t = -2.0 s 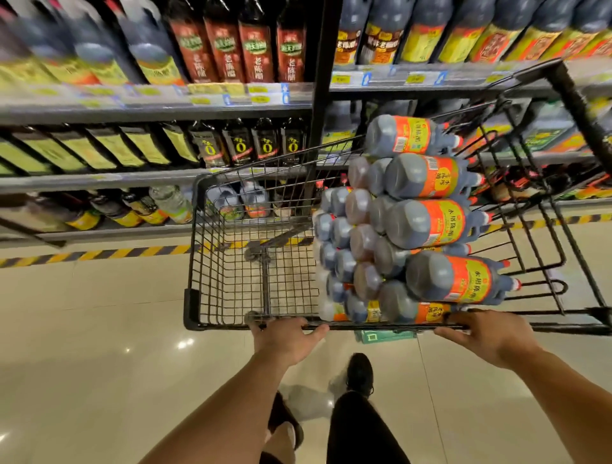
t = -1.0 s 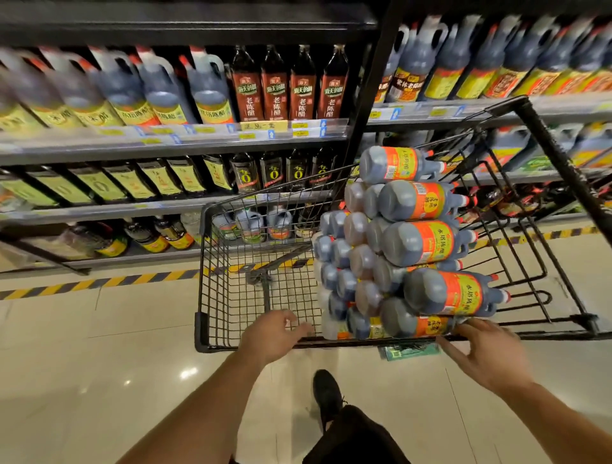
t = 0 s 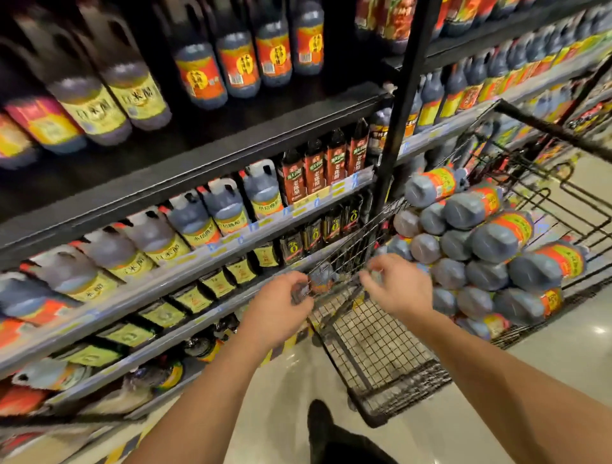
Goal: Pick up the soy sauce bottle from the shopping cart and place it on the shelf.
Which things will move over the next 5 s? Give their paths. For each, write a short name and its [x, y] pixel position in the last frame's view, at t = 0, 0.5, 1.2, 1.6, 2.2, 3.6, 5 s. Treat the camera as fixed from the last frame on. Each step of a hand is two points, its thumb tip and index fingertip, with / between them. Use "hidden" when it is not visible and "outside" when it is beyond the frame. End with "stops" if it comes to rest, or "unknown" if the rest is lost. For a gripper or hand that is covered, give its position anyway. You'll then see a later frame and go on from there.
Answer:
dark jug with orange label: [473, 206] [473, 206] [473, 206] [473, 206] [473, 208] [484, 159] [283, 58]
dark jug with orange label: [549, 265] [549, 265] [549, 265] [549, 265] [549, 264] [576, 204] [337, 29]
left hand: [311, 295]/[308, 275] [353, 228]/[354, 215] [432, 208]/[433, 197] [468, 199]/[458, 185] [491, 215]/[473, 183] [491, 183]/[477, 142] [305, 77]/[265, 47]
right hand: [360, 269]/[367, 265] [386, 226]/[395, 232] [482, 249]/[514, 262] [551, 243]/[579, 262] [546, 246]/[575, 271] [524, 222]/[595, 218] [319, 67]/[358, 34]

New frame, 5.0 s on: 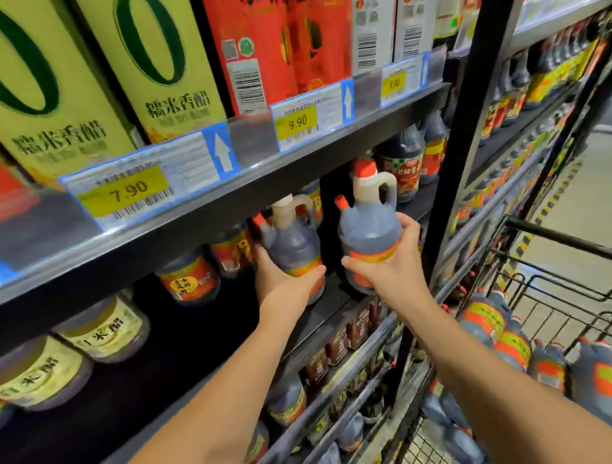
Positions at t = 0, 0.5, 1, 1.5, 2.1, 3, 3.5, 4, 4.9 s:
dark jug with orange label: [295, 251] [295, 237] [294, 227] [298, 223] [291, 223] stops
dark jug with orange label: [370, 232] [355, 209] [338, 202] [337, 201] [358, 183] stops
dark jug with orange label: [483, 319] [483, 319] [483, 319] [483, 319] [483, 319] [490, 317] [477, 321] [479, 327] [401, 260]
dark jug with orange label: [595, 378] [595, 378] [595, 378] [595, 378] [595, 378] [603, 393] [598, 394] [591, 383] [490, 267]
left hand: [324, 264]/[266, 235] [322, 248]/[259, 228] [320, 238]/[262, 218] [325, 234]/[267, 215] [406, 292]/[350, 253] [526, 348]/[486, 305] [503, 340]/[463, 298] [512, 351]/[465, 316] [435, 302]/[390, 241]
right hand: [345, 260]/[385, 220] [331, 233]/[364, 199] [328, 223]/[349, 191] [326, 221]/[347, 192] [482, 309]/[493, 291] [609, 374]/outside [581, 363]/[603, 375] [571, 380]/outside [456, 302]/[521, 258]

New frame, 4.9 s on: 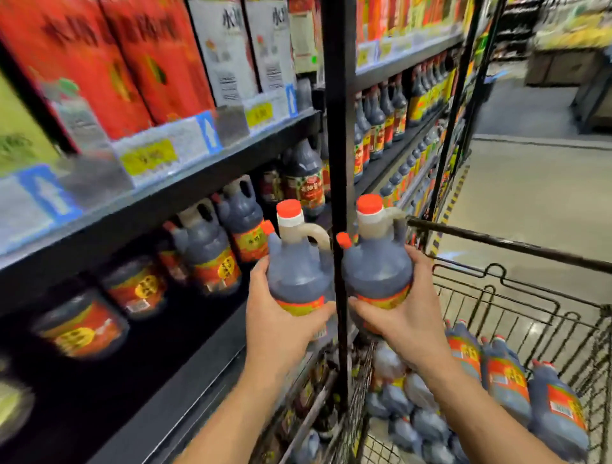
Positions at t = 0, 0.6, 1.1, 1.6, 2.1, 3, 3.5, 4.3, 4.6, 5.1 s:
dark jug with orange label: [299, 273] [236, 267] [240, 262] [247, 257] [248, 263] stops
dark jug with orange label: [378, 266] [286, 230] [283, 227] [283, 227] [282, 232] stops
dark jug with orange label: [423, 335] [423, 335] [423, 335] [423, 335] [423, 335] [423, 335] [419, 337] [418, 329] [409, 337] [392, 334]
dark jug with orange label: [505, 378] [505, 378] [505, 378] [505, 378] [505, 378] [505, 378] [503, 374] [501, 378] [502, 378] [513, 342]
left hand: [332, 307]/[285, 256] [265, 282]/[203, 251] [270, 275]/[202, 261] [279, 268]/[205, 246] [306, 316]/[248, 277] [440, 352]/[406, 315] [443, 333]/[407, 311] [444, 335]/[412, 320] [433, 349]/[402, 323] [423, 356]/[389, 320]
right hand: [351, 303]/[393, 255] [270, 259]/[298, 213] [268, 249]/[289, 209] [277, 247]/[290, 211] [324, 300]/[346, 262] [513, 383]/[533, 381] [493, 373]/[515, 374] [475, 358]/[494, 368] [474, 358]/[492, 362] [488, 352]/[529, 341]

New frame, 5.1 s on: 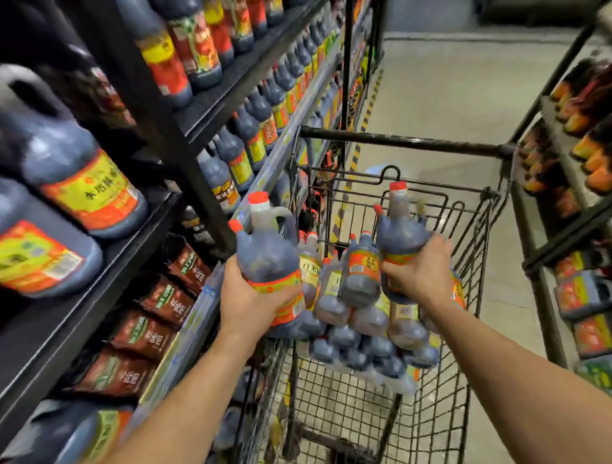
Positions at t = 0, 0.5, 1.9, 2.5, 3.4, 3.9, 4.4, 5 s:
dark jug with orange label: [271, 271] [122, 312] outside outside outside stops
dark jug with orange label: [403, 247] [309, 250] outside outside outside stops
dark jug with orange label: [455, 292] [455, 292] [455, 292] [455, 292] [455, 292] [455, 292] [455, 292] [438, 290]
left hand: [302, 289]/[263, 257] [181, 351]/[104, 289] outside outside outside [242, 326]/[193, 292] [372, 277]/[337, 254] [385, 280]/[342, 246]
right hand: [379, 262]/[417, 242] [276, 293]/[334, 231] outside outside outside/[27, 255] [313, 299]/[346, 255] [436, 299]/[454, 289] [420, 309]/[453, 283]

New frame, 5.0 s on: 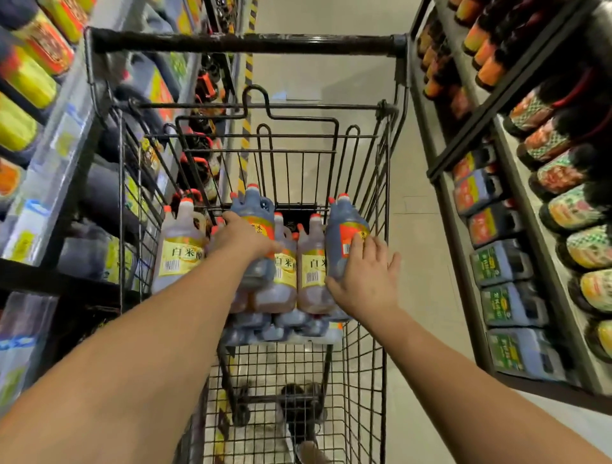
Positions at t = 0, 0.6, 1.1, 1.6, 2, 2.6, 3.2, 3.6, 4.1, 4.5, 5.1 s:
dark jug with orange label: [253, 237] [225, 266] [187, 317] [79, 389] hidden hidden hidden hidden hidden hidden hidden
dark jug with orange label: [346, 239] [345, 241] [339, 244] [255, 283] outside hidden hidden hidden hidden hidden hidden
left hand: [283, 245]/[223, 213] [253, 280]/[201, 246] [213, 333]/[157, 298] [126, 428]/outside unknown
right hand: [327, 274]/[359, 232] [328, 247]/[365, 217] [315, 252]/[362, 222] [213, 318]/[276, 238] outside unknown

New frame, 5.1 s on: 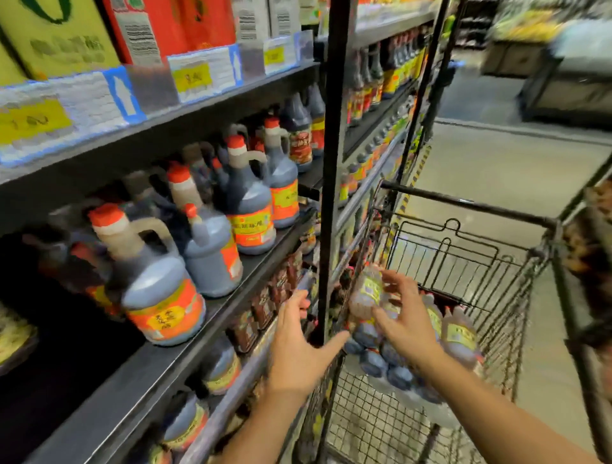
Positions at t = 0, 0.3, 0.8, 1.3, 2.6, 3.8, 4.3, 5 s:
pale vinegar jug with yellow label: [399, 305] [399, 305] [399, 305] [405, 303] [395, 309] [216, 377] outside outside
pale vinegar jug with yellow label: [460, 337] [460, 337] [460, 337] [461, 336] [496, 323] [327, 377] [80, 455] [1, 380]
left hand: [347, 334]/[313, 292] [391, 322]/[368, 290] [419, 328]/[400, 310] [415, 320]/[399, 305] [413, 321]/[389, 294] [266, 439]/[182, 362] outside outside
right hand: [373, 307]/[381, 274] [434, 311]/[443, 293] [452, 329]/[479, 330] [444, 329]/[474, 332] [478, 332]/[506, 313] [292, 420]/[343, 305] outside/[116, 367] outside/[16, 325]

